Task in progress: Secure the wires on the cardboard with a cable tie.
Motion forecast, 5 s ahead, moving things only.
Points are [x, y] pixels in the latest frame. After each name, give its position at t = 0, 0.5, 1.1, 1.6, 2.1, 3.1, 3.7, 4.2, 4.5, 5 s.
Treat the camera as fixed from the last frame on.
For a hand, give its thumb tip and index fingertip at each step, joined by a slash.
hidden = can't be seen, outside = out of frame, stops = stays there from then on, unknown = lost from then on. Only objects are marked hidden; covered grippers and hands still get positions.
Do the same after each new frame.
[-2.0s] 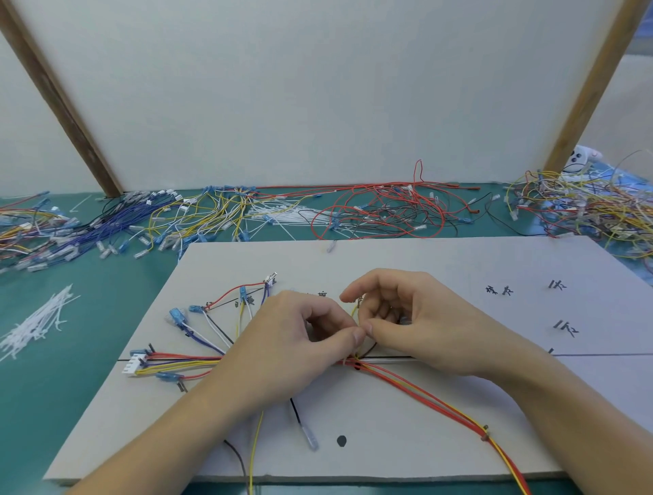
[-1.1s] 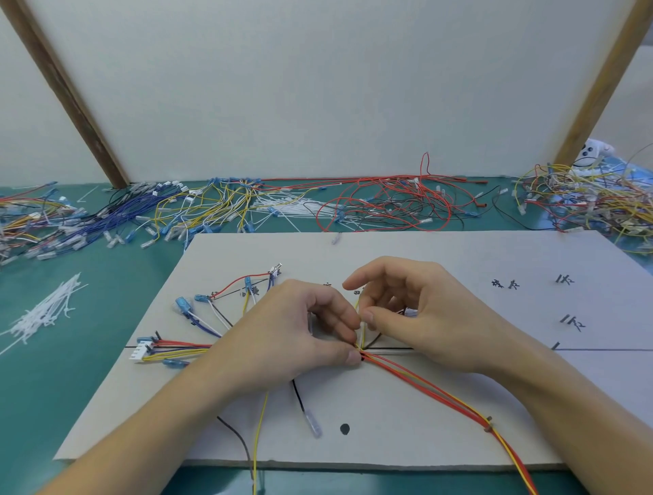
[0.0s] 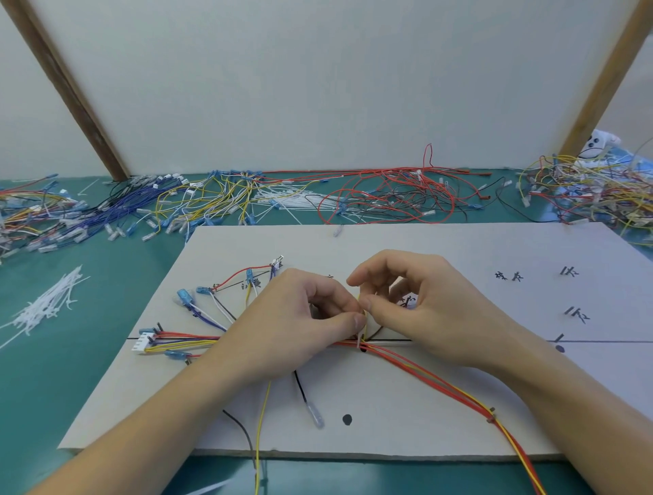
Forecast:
left hand: [361, 317]/[362, 324] [361, 316]/[360, 326] [362, 317]/[358, 332] [362, 324]/[359, 336] [363, 326]/[360, 338] [361, 339]/[356, 341] stops
right hand: [367, 299]/[353, 288] [365, 302]/[368, 310] [363, 301]/[367, 312] [365, 293]/[375, 303] [366, 302]/[370, 310] [364, 300]/[367, 312] [364, 294]/[369, 306] [357, 301]/[367, 315] [360, 299]/[366, 313] [359, 295]/[367, 309]

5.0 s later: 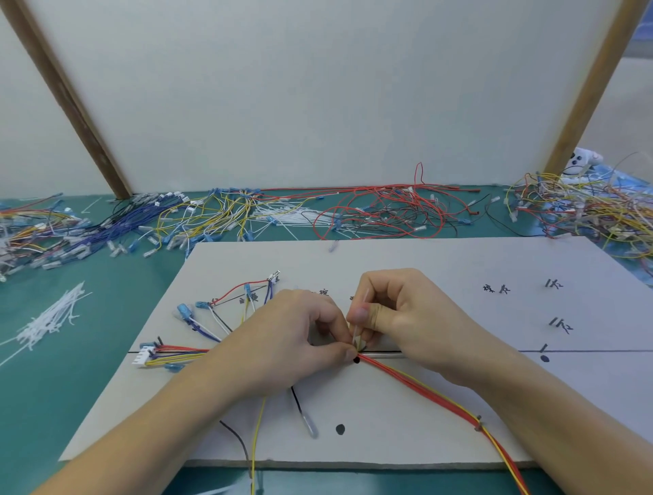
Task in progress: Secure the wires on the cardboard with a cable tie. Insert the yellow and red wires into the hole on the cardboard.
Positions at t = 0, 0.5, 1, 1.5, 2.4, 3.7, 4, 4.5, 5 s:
white cardboard wiring board: [389, 352] [389, 352] [389, 352] [390, 348] [371, 344] [292, 333] stops
white cable tie: [355, 337] [348, 354] [348, 354] [348, 354] [348, 354] hidden hidden hidden hidden
long yellow wire: [450, 400] [450, 400] [450, 400] [450, 400] [450, 400] [450, 400] [338, 416] [368, 330] [417, 332]
left hand: [354, 351]/[346, 353] [349, 319]/[347, 312] [235, 258]/[242, 244] [225, 278]/[245, 275] [184, 293]/[233, 283] [319, 294]/[338, 291] [344, 310]/[356, 311] [340, 299]/[349, 303] [354, 335]/[357, 338]
right hand: [352, 308]/[359, 322] [396, 249]/[394, 258] [519, 255]/[506, 250] [529, 278]/[503, 261] [534, 285]/[498, 259] [313, 433]/[338, 402] [334, 414]/[345, 412] [391, 351]/[382, 349] [543, 322]/[534, 324]

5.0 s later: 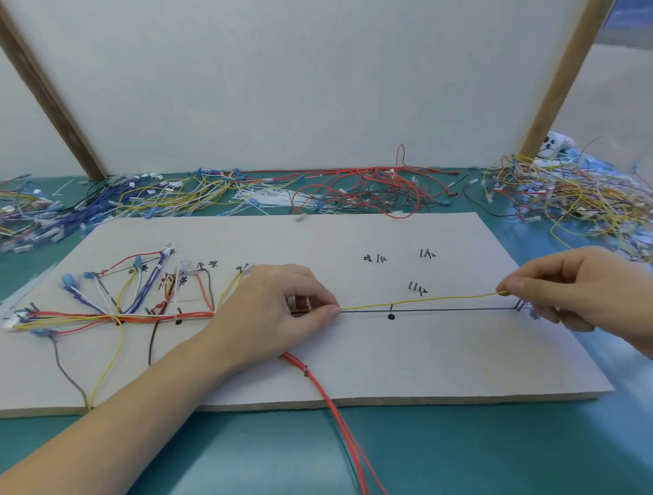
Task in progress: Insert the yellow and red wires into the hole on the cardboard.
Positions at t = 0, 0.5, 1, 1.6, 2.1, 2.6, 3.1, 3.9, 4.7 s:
long yellow wire: [393, 303] [394, 309] [395, 308] [394, 311] [395, 311] [408, 308] stops
red and black wire: hidden hidden hidden hidden hidden hidden [305, 375] [372, 319] [460, 308]
left hand: [334, 308]/[336, 311] [331, 315]/[343, 318] [322, 313]/[346, 312] [319, 312]/[349, 312] [324, 309]/[330, 284] [305, 293]/[313, 282] [309, 285]/[310, 289] [325, 318]/[325, 318] [361, 312]/[368, 312]
right hand: [506, 290]/[500, 294] [512, 298]/[516, 305] [527, 299]/[519, 303] [520, 306]/[512, 303] [533, 311]/[505, 298] [511, 284]/[480, 270] [298, 374]/[308, 366] [392, 323]/[369, 303] [456, 301]/[467, 315]

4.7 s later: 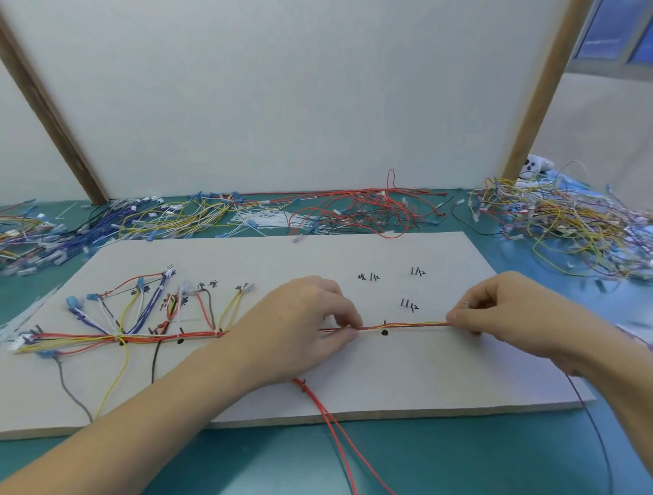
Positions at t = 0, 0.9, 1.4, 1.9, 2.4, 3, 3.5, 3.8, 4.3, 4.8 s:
red and black wire: [449, 324] [395, 273] [375, 280] [377, 278] [371, 280] [367, 288] [374, 298] [383, 327] [388, 325] [388, 326]
left hand: [356, 329]/[363, 328] [376, 321]/[395, 321] [376, 319]/[393, 318] [377, 317]/[393, 316] [369, 320]/[394, 319] [370, 325]/[392, 324] [372, 325]/[384, 319] [382, 322]/[386, 322] stops
right hand: [446, 317]/[456, 330] [397, 268]/[411, 271] [375, 277]/[380, 282] [378, 273]/[387, 276] [373, 260]/[373, 258] [376, 289]/[380, 302] [396, 336]/[368, 346] [443, 370]/[414, 363] [517, 314]/[516, 318] [513, 314]/[507, 316]

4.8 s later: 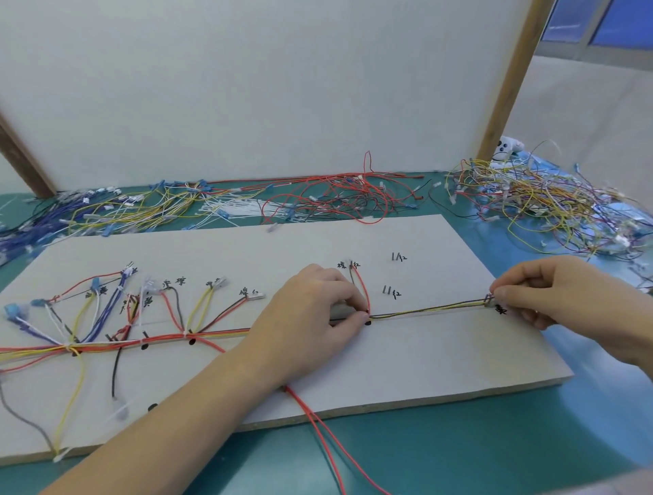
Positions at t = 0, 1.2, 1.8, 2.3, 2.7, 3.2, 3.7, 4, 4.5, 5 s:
red and black wire: [371, 315] [371, 315] [369, 314] [367, 317] [366, 318] [368, 316] [369, 316] [369, 316] [338, 298] [338, 298]
left hand: [365, 312]/[366, 314] [366, 311]/[366, 312] [365, 312]/[367, 312] [364, 312]/[367, 312] [359, 309]/[367, 309] [361, 312]/[369, 310] [361, 312]/[375, 307] [361, 309]/[372, 306] [339, 270]/[348, 270] [331, 264]/[341, 264]
right hand: [494, 296]/[489, 298] [480, 297]/[478, 292] [486, 297]/[475, 292] [492, 294]/[479, 291] [492, 292]/[479, 290] [499, 296]/[483, 298] [489, 296]/[477, 293] [487, 293]/[479, 290] [289, 420]/[306, 394] [297, 373]/[310, 384]

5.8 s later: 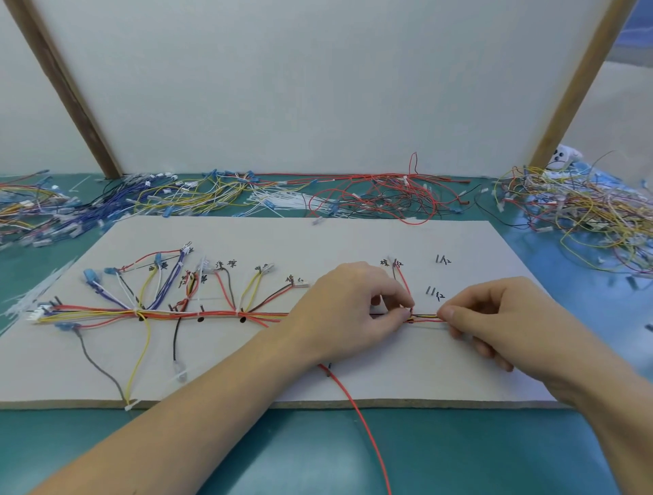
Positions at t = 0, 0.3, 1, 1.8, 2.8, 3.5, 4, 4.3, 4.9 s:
red wire: [428, 320] [425, 307] [425, 296] [427, 297] [423, 302] stops
red wire: [353, 403] [353, 403] [353, 403] [353, 403] [353, 403] [352, 388] [414, 313] [442, 302] [428, 274]
left hand: [405, 308]/[412, 306] [406, 308]/[413, 306] [412, 310]/[424, 305] [413, 306]/[433, 299] [384, 261]/[394, 260] [369, 247]/[380, 244] [383, 258]/[392, 254] [404, 306]/[413, 308] [406, 308]/[425, 300]
right hand: [443, 311]/[447, 327] [439, 295]/[446, 308] [432, 279]/[425, 282] [429, 282]/[421, 279] [348, 381]/[356, 362] [374, 396]/[350, 371] [428, 302]/[433, 318] [459, 292]/[468, 304] [428, 253]/[431, 247]

